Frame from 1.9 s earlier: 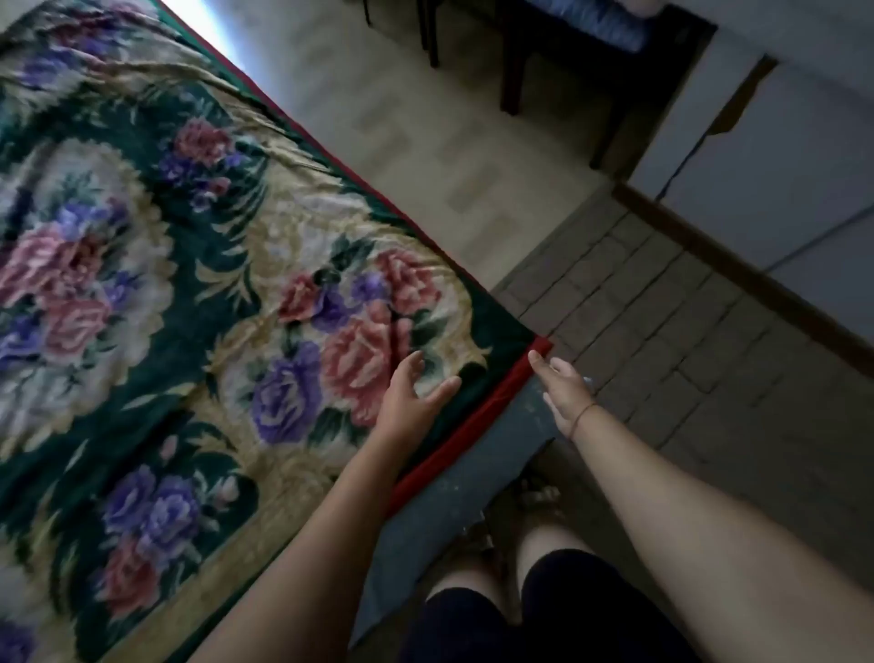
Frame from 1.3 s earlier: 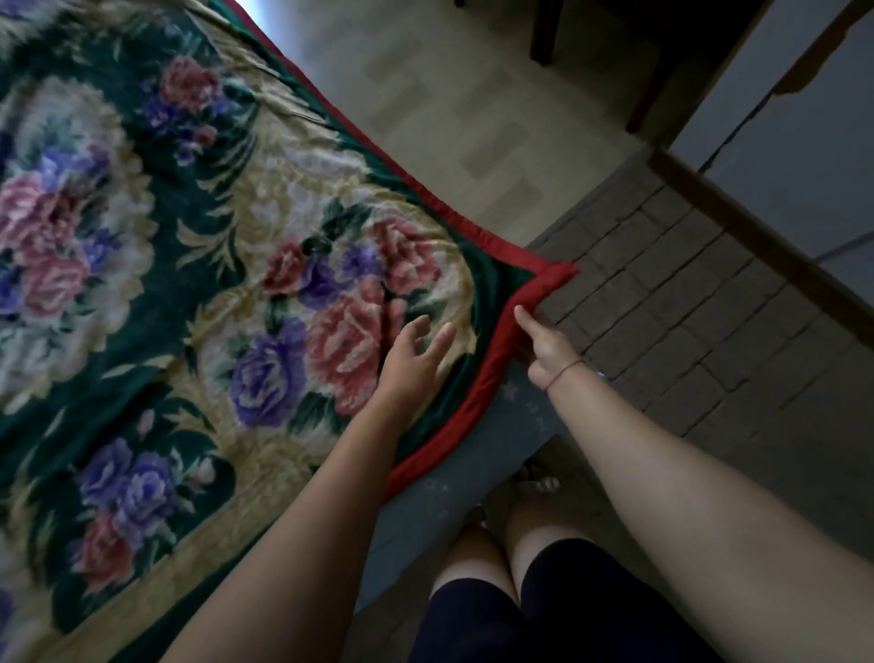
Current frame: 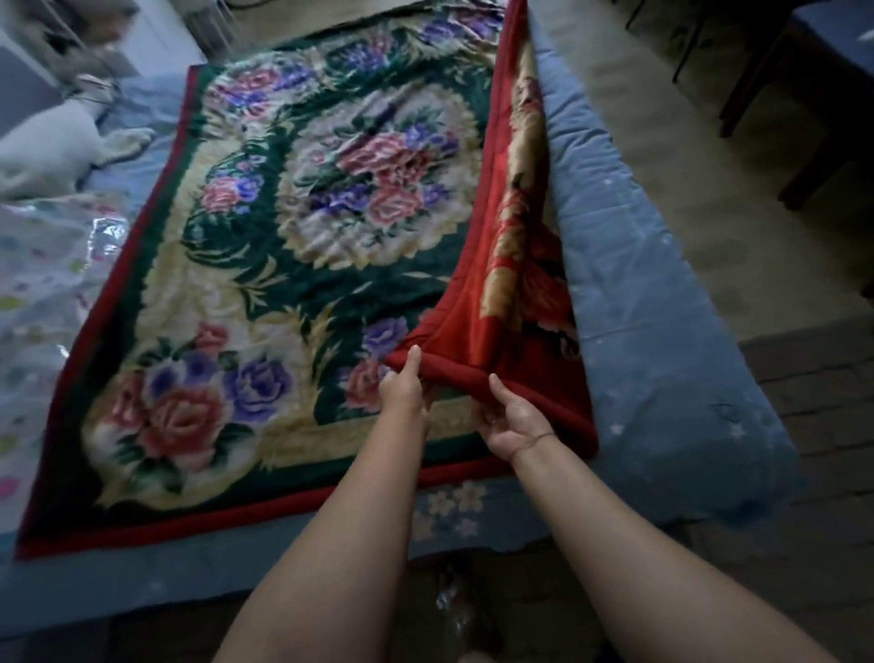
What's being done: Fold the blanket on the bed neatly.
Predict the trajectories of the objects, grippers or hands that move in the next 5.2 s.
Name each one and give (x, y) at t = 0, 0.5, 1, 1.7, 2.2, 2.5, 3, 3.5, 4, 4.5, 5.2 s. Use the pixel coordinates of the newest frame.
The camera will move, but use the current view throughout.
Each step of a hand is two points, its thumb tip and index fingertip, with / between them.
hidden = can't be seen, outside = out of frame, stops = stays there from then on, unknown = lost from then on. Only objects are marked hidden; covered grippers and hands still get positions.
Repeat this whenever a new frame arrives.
red and green floral blanket: (341, 239) (337, 252) (320, 294) (321, 316) (329, 303) (329, 303) (329, 303) (119, 358) (175, 310) (343, 309) (361, 324)
left hand: (423, 348)/(424, 355) (307, 381)/(311, 386) (224, 479)/(227, 482) (269, 492)/(269, 503) (218, 519)/(226, 533) (146, 529)/(167, 534) (24, 531)/(51, 550) (31, 488)/(42, 479) (102, 426)/(133, 423) (310, 440)/(295, 425) (294, 456)/(281, 462)
right hand: (481, 377)/(480, 381) (455, 377)/(442, 386) (478, 442)/(476, 440) (532, 439)/(527, 445) (437, 429)/(465, 438) (266, 438)/(293, 429) (106, 467)/(143, 460) (42, 458)/(59, 470) (183, 377)/(204, 384) (497, 430)/(508, 440) (507, 436)/(522, 449)

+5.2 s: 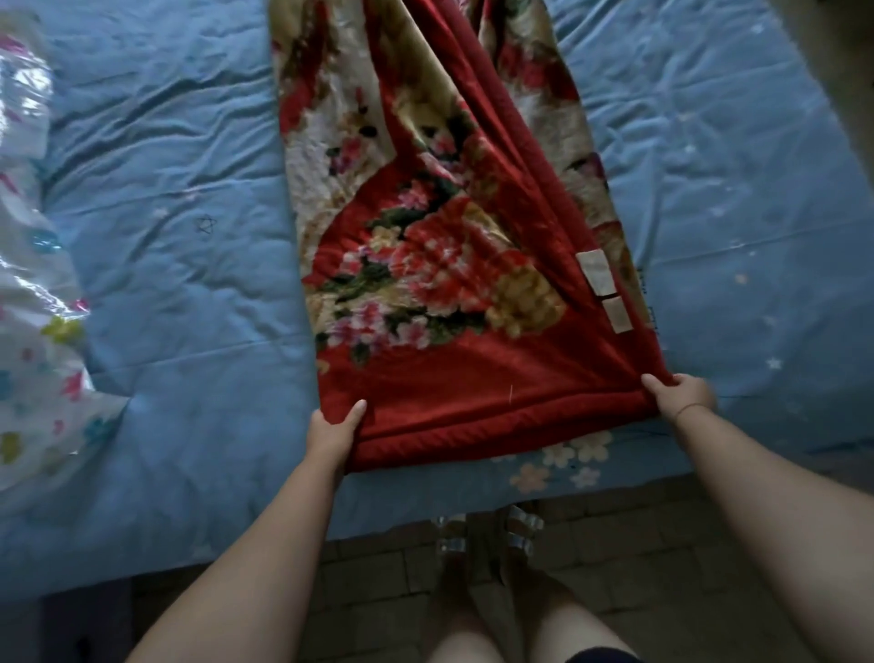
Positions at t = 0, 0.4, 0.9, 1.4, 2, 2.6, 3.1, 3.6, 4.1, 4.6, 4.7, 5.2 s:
red and green floral blanket: (444, 226) (441, 218) (440, 208) outside stops
left hand: (365, 400)/(342, 406) (357, 411)/(337, 420) (359, 411)/(301, 417) (651, 309)/(589, 244) outside outside outside outside outside outside outside outside
right hand: (642, 374)/(653, 389) (629, 360)/(641, 365) (622, 382)/(658, 376) (792, 350)/outside outside outside outside outside outside outside outside outside

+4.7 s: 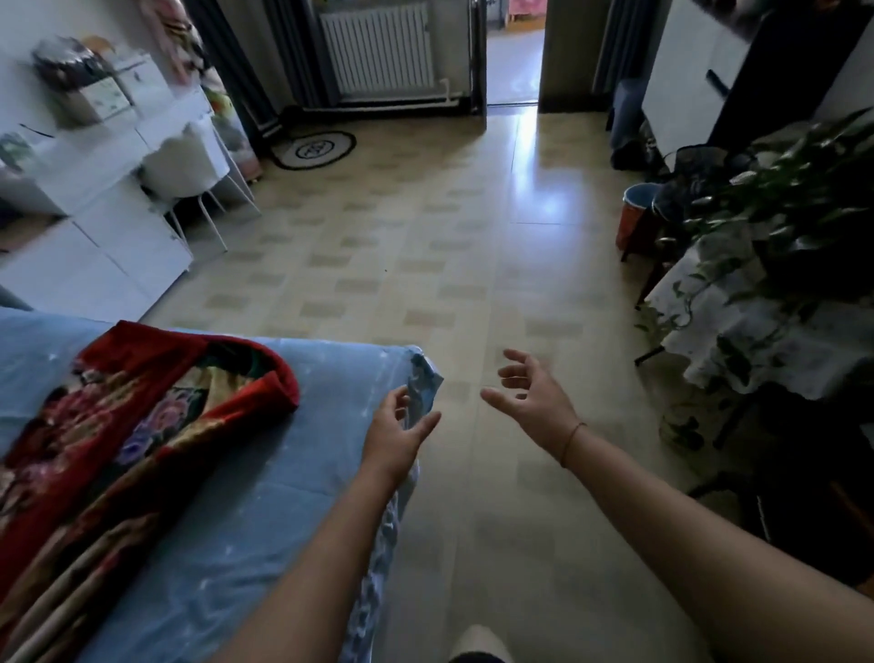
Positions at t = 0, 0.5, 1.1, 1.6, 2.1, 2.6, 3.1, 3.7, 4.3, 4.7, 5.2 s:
red and green floral blanket: (96, 478) (96, 478) (96, 478) (96, 478) (96, 478) (96, 478) (98, 508) (86, 508) (122, 499) (122, 494) (69, 479)
left hand: (438, 414)/(408, 388) (393, 247)/(370, 243) (325, 198)/(304, 205) (228, 240)/(211, 251) (191, 297)/(187, 320) (229, 344)/(263, 353) (250, 365)/(254, 359) (171, 307)/(168, 342) (175, 348)/(180, 354) (179, 344)/(182, 349) (123, 323)/(130, 321)
right hand: (480, 390)/(502, 351) (407, 228)/(416, 209) (342, 168)/(339, 163) (230, 206)/(220, 204) (172, 260)/(158, 269) (215, 316)/(209, 334) (233, 343)/(240, 357) (159, 326)/(162, 331) (166, 332)/(192, 343) (172, 341)/(184, 349) (29, 290)/(45, 319)

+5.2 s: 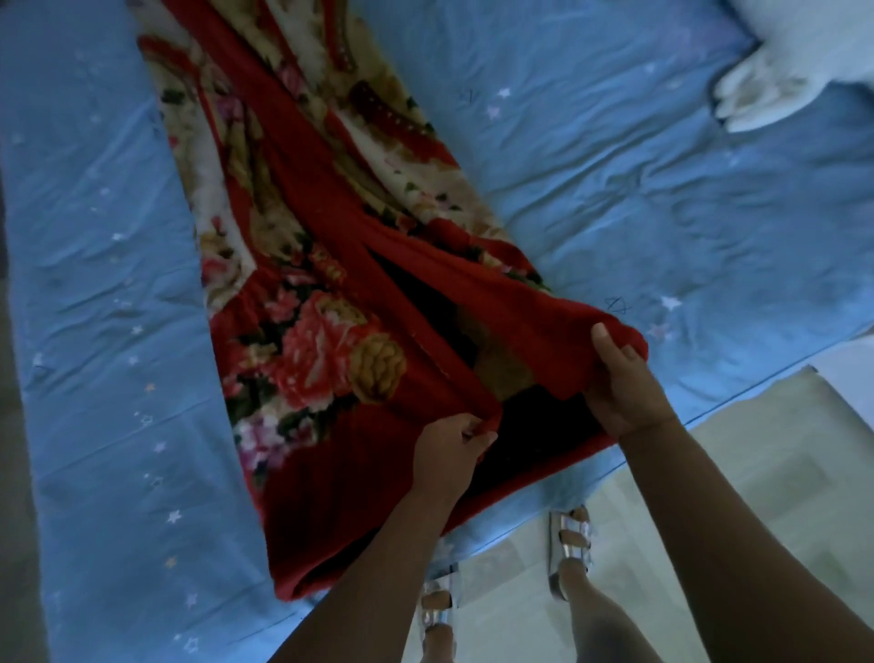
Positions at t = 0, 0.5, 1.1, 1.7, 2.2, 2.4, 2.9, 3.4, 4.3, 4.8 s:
red and green floral blanket: (348, 267) (397, 219) (424, 294) (435, 315) (433, 318) (433, 313) (421, 318) (412, 302) (372, 289) (368, 304)
left hand: (492, 428)/(486, 441) (608, 384)/(596, 380) (404, 521)/(340, 509) (359, 558)/(333, 556) (332, 569)/(338, 569) (349, 589)/(357, 592) (332, 515)/(325, 535) (484, 434)/(458, 429) (349, 490)/(338, 500) (373, 547)/(358, 562)
right hand: (586, 323)/(559, 321) (715, 213)/(676, 223) (576, 361)/(595, 362) (597, 387)/(599, 383) (608, 391)/(613, 386) (620, 424)/(627, 435) (618, 339)/(615, 359) (632, 297)/(629, 305) (626, 389)/(600, 386) (616, 424)/(600, 424)

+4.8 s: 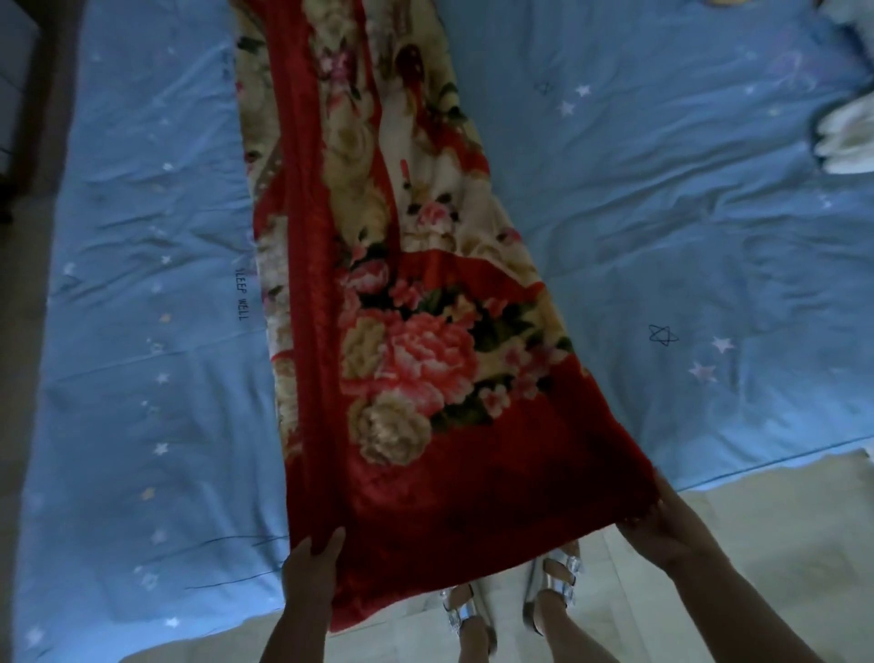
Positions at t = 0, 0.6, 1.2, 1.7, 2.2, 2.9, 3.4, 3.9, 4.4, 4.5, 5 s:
red and green floral blanket: (396, 280) (401, 279) (396, 247) outside stops
left hand: (347, 528)/(329, 541) (345, 524)/(320, 533) (367, 560)/(342, 551) (215, 614)/(177, 612) outside outside outside outside outside outside outside
right hand: (638, 460)/(618, 456) (598, 438)/(646, 438) (603, 464)/(640, 470) (410, 448)/(460, 386) outside outside outside outside outside outside outside

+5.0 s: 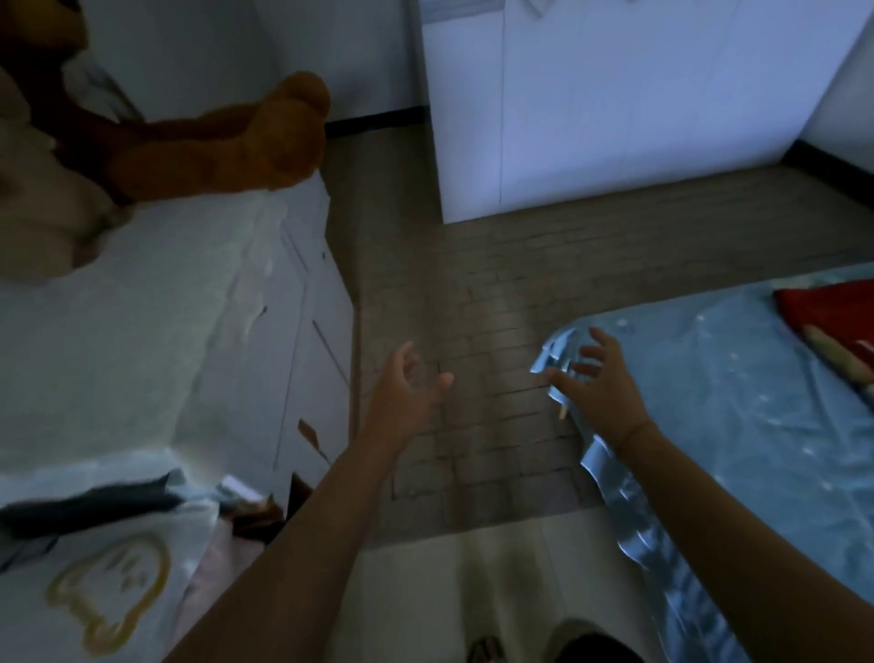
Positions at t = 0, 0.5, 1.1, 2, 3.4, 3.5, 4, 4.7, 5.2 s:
red and green floral blanket: (836, 325) (836, 325) (836, 325) (836, 325) outside outside outside outside outside
left hand: (450, 370)/(411, 338) (523, 196)/(504, 183) (614, 133)/(614, 125) (828, 113)/(845, 112) outside outside outside outside outside
right hand: (547, 374)/(586, 329) (591, 214)/(622, 203) (677, 153)/(706, 163) (844, 158)/(858, 183) (860, 311)/(823, 332) (857, 318)/(820, 334) (788, 316)/(772, 314) (815, 311)/(795, 320) (852, 270)/(830, 280)

